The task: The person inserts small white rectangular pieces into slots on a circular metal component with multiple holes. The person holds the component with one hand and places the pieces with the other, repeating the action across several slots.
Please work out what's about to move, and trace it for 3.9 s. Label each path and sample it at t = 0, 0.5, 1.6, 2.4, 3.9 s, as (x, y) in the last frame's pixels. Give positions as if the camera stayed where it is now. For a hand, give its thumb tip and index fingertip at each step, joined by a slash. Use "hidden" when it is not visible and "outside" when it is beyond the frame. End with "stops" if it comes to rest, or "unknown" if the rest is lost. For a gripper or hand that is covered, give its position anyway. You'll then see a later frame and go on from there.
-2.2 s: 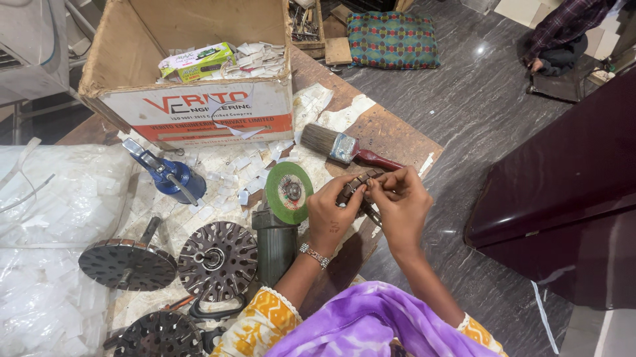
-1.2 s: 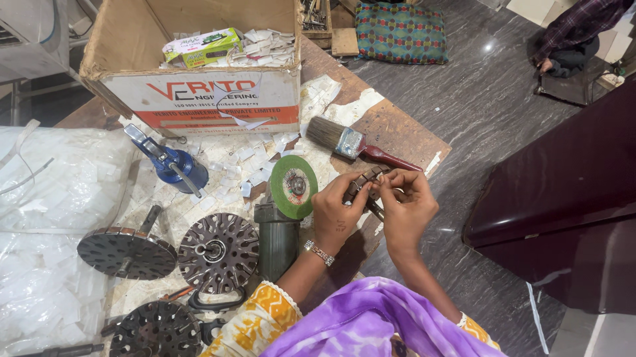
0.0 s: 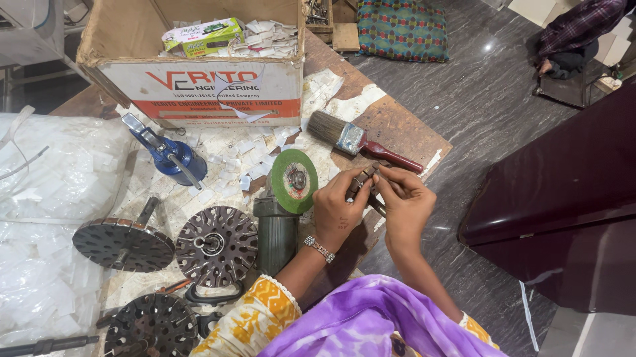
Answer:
left hand: (369, 182)/(362, 170) (371, 181)/(366, 170) (367, 184)/(361, 170) (370, 182)/(364, 170) (383, 183)/(378, 163)
right hand: (376, 177)/(381, 167) (381, 174)/(399, 170) (374, 178)/(391, 171) (380, 175)/(383, 166) (322, 143)/(311, 135)

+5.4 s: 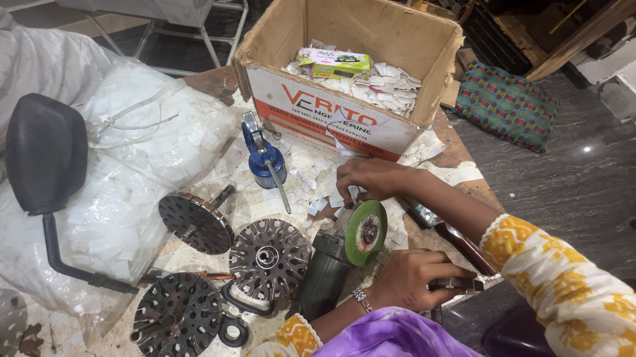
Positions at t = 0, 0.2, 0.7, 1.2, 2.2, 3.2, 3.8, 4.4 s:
small slotted metal disc with shaft: (452, 285) (455, 291) (460, 295) (445, 281) (418, 247) (420, 249) (425, 248) (428, 250)
small white rectangular piece: hidden hidden (330, 197) (358, 178) (441, 248) (433, 266) stops
left hand: (459, 296)/(465, 277) (458, 304)/(471, 285) (464, 307)/(476, 290) (443, 287)/(449, 274) (424, 249)/(430, 231) (431, 258)/(431, 225) (426, 265)/(427, 255) (424, 265)/(433, 260)
right hand: (356, 201)/(349, 197) (337, 206)/(321, 205) (331, 214)/(328, 203) (357, 183)/(364, 174) (432, 258)/(446, 235) (428, 264)/(429, 253) (426, 266)/(429, 253) (442, 269)/(439, 256)

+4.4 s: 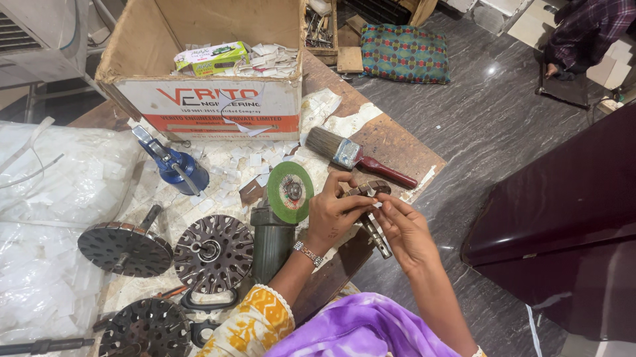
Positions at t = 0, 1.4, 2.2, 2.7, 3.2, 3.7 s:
small slotted metal disc with shaft: (366, 192) (371, 201) (351, 197) (348, 193) (352, 195) (355, 194)
small white rectangular piece: (378, 204) (383, 205) (377, 175) (377, 178) (376, 186) (374, 179)
left hand: (368, 207)/(373, 199) (370, 215)/(378, 207) (348, 180)/(355, 166) (349, 179)/(347, 162) (360, 181)/(350, 172) (361, 185)/(354, 173)
right hand: (387, 205)/(382, 196) (385, 215)/(392, 209) (377, 187)/(382, 182) (374, 190)/(378, 168) (373, 197)/(378, 175) (371, 193)/(377, 169)

